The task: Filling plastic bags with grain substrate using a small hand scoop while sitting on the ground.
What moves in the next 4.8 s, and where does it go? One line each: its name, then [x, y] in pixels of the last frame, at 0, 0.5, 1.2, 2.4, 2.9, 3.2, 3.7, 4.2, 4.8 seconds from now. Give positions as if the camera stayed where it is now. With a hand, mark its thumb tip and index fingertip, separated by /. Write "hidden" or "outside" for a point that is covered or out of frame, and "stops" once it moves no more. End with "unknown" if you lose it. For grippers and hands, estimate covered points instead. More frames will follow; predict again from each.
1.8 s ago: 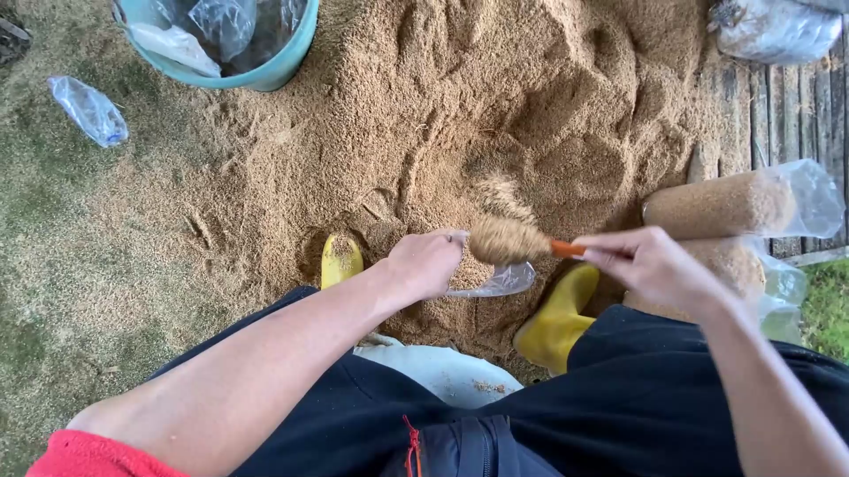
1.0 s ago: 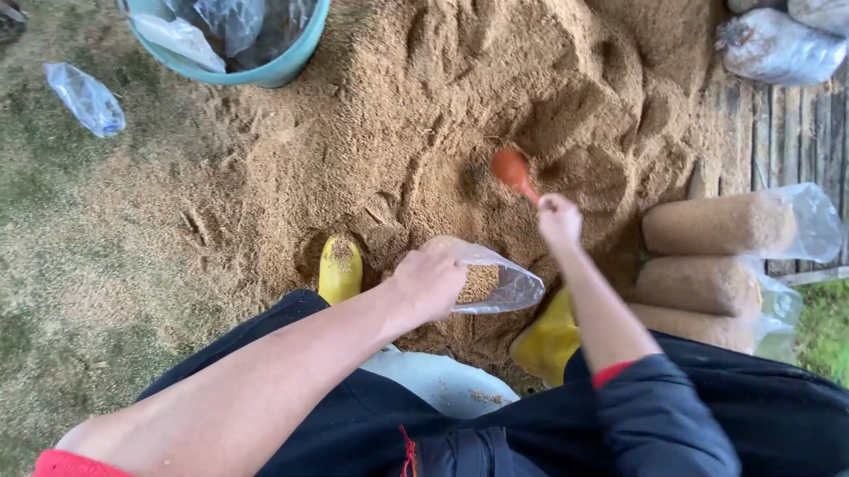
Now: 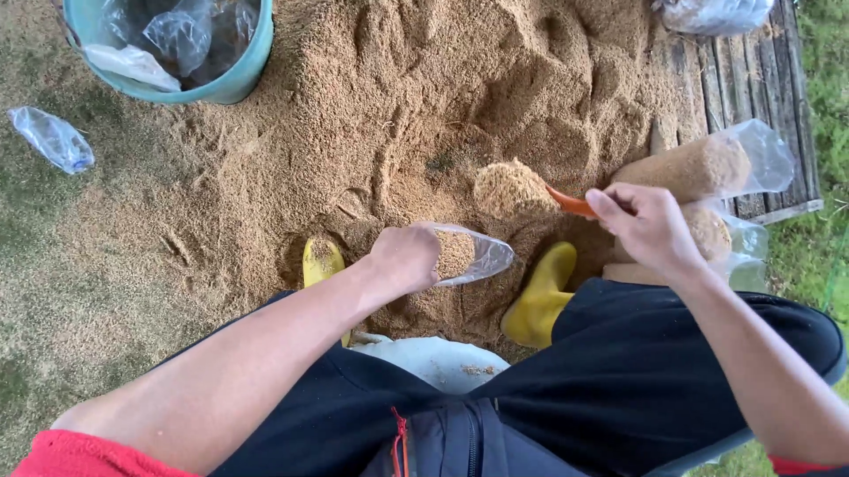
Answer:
orange plastic scoop: [552, 197] [474, 248] [477, 259] [484, 254] [500, 191] [475, 161] [419, 139] [486, 142] [546, 249]
clear plastic bag of grain: [460, 254] [467, 260] [469, 250] [468, 253] [481, 252] [475, 248] [463, 248] [489, 255] [477, 258]
left hand: [430, 279]/[416, 259] [439, 287]/[434, 243] [421, 255]/[411, 263] [403, 258]/[399, 266] [424, 264]/[432, 269] [418, 268]/[424, 270] [409, 261]/[415, 267] [450, 262]/[454, 263] [432, 269]/[433, 273]
right hand: [592, 198]/[592, 224] [542, 261]/[523, 259] [528, 251]/[513, 247] [525, 264]/[527, 252] [542, 212]/[530, 205] [498, 189]/[492, 186] [436, 156]/[428, 159] [516, 148]/[517, 166] [586, 240]/[588, 261]

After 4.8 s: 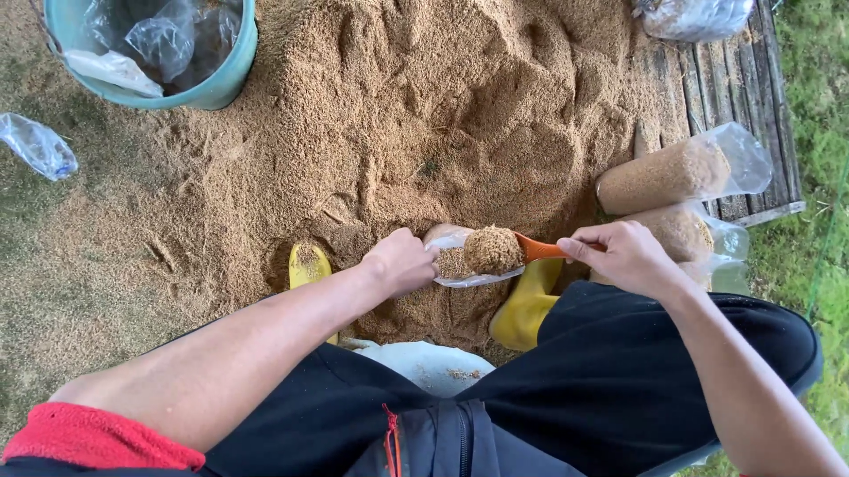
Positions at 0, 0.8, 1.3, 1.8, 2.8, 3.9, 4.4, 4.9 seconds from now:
orange plastic scoop: [525, 248] [532, 180] [436, 136] [399, 158] [550, 254] [502, 244] [529, 164] [401, 68]
left hand: [415, 269]/[416, 273] [437, 266]/[440, 265] [416, 270]/[411, 282] [387, 273]/[387, 282] [426, 271]/[437, 262] [460, 225]/[461, 237] [426, 244]/[424, 255] [387, 258]/[387, 266]
right hand: [564, 239]/[567, 260] [569, 217]/[563, 196] [469, 157]/[463, 158] [426, 169]/[423, 177] [586, 249]/[603, 279] [554, 243]/[553, 242] [561, 190]/[556, 192] [431, 100]/[420, 91]

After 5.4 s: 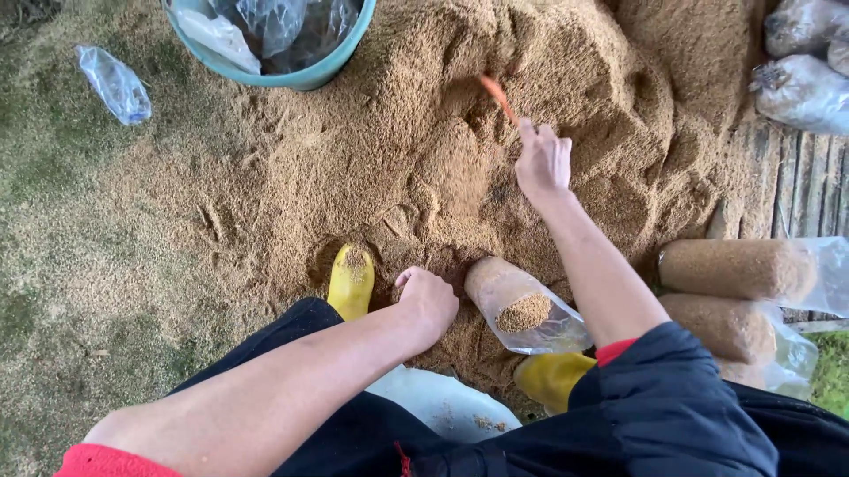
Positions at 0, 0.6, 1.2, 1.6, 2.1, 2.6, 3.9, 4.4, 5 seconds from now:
orange plastic scoop: [496, 95] [508, 174] [645, 326] [614, 342] [660, 329] [714, 296] [559, 291] [672, 302] [617, 299]
clear plastic bag of grain: [519, 306] [519, 306] [534, 318] [539, 324] [536, 315] [533, 270] [490, 274] [541, 299] [539, 303]
left hand: [433, 308]/[428, 314] [443, 303]/[438, 308] [498, 306]/[520, 290] [487, 336]/[526, 338] [479, 340]/[494, 323] [521, 312]/[509, 307] [517, 333]/[489, 337] [520, 337]/[509, 335] [492, 320]/[497, 322]
right hand: [535, 147]/[518, 119] [552, 186]/[541, 197] [699, 323]/[735, 374] [658, 361]/[656, 358] [713, 366]/[705, 343] [762, 334]/[758, 320] [605, 286]/[594, 285] [737, 306]/[748, 332] [689, 293]/[679, 289]

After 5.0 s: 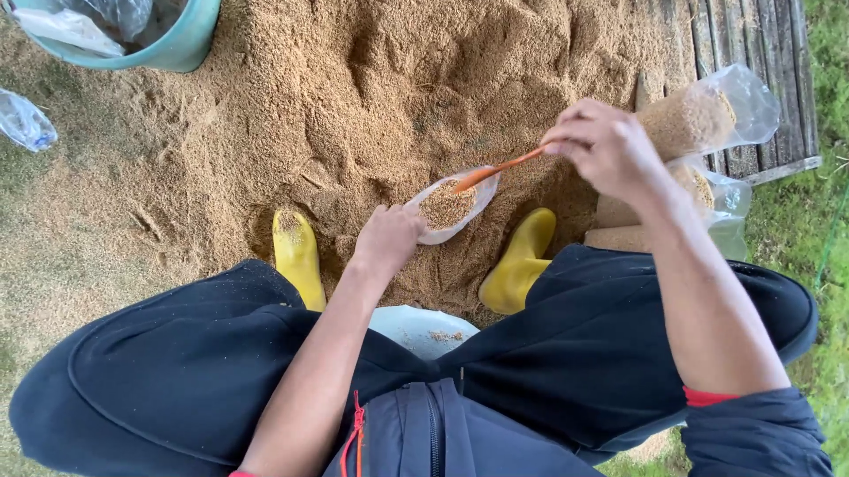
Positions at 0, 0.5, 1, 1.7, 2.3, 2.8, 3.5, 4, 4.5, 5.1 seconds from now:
orange plastic scoop: [494, 170] [568, 100] [523, 182] [450, 229] [516, 181] [502, 120] [438, 240] [446, 215] [504, 149] [509, 216]
clear plastic bag of grain: [448, 207] [449, 111] [442, 142] [440, 146] [445, 145] stops
left hand: [407, 234]/[415, 236] [461, 165]/[464, 155] [444, 201]/[441, 188] [407, 194]/[423, 187] [414, 198]/[423, 187] [415, 188]/[426, 178] [409, 188]/[429, 161] [407, 181]/[429, 142] [413, 186]/[435, 152] [407, 176]/[424, 137]
right hand: [553, 142]/[544, 141] [643, 81]/[642, 85] [564, 164]/[566, 174] [475, 217]/[474, 217] [570, 152]/[562, 158] [564, 115]/[567, 118] [468, 238]/[467, 237] [480, 199]/[476, 204] [573, 144]/[565, 151] [555, 191]/[556, 198]

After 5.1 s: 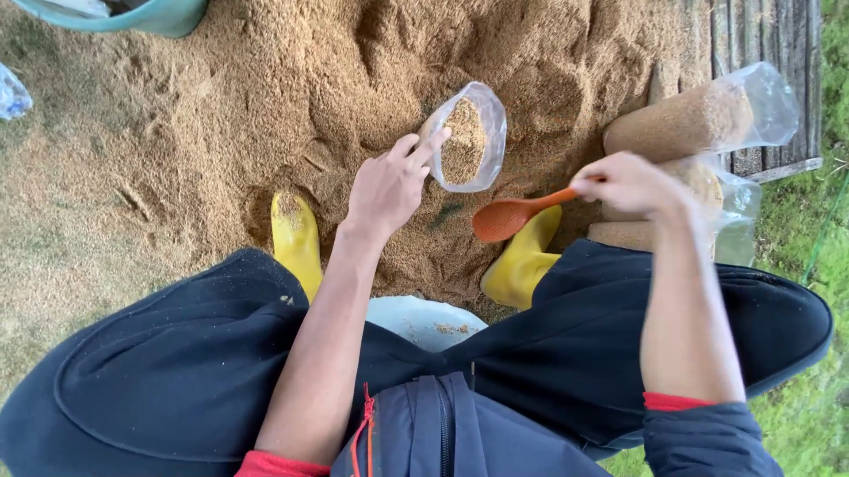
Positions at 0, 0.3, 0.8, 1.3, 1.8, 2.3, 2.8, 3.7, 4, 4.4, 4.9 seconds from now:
orange plastic scoop: [524, 209] [459, 212] [439, 198] [530, 148] [565, 122] [448, 198] [424, 183] [524, 124] [526, 123] [450, 215] [410, 192]
left hand: [424, 166]/[445, 124] [407, 191]/[405, 161] [395, 184]/[389, 180] [407, 168]/[403, 179] [401, 166]/[395, 184] [381, 172]/[379, 183] [373, 162]/[373, 169] [388, 140]/[386, 156] [376, 148]/[379, 158] [360, 150]/[366, 163] [353, 146]/[354, 160]
right hand: [574, 186]/[573, 193] [494, 210]/[493, 210] [470, 196]/[469, 192] [598, 152]/[585, 162] [631, 132]/[626, 144] [485, 203]/[487, 205] [452, 201]/[453, 192] [579, 154]/[576, 156] [595, 145]/[583, 160] [487, 219]/[486, 223] [442, 206]/[433, 210]

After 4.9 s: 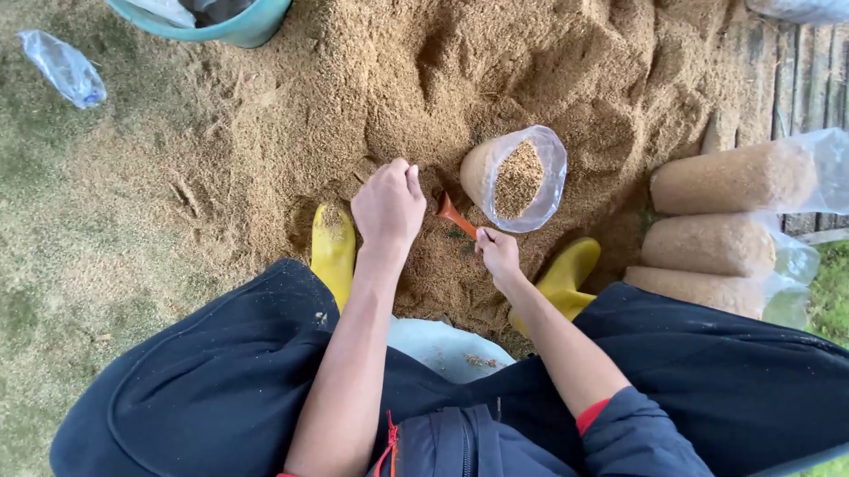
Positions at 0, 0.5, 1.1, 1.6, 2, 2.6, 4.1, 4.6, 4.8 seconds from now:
orange plastic scoop: [452, 215] [485, 219] [594, 167] [499, 244] [472, 220] [449, 204] [465, 229] [444, 190] [439, 219]
left hand: [412, 171]/[409, 183] [409, 162]/[407, 174] [461, 193]/[462, 192] [423, 211]/[426, 214] [404, 223]/[409, 217] [393, 227]/[396, 223] [389, 229]/[391, 223] stops
right hand: [483, 233]/[473, 235] [540, 237]/[531, 250] [643, 224]/[642, 215] [558, 257]/[548, 268] [513, 231]/[513, 239] [490, 220]/[488, 221] [495, 256]/[490, 253] [463, 242]/[461, 229] [456, 245]/[454, 237]

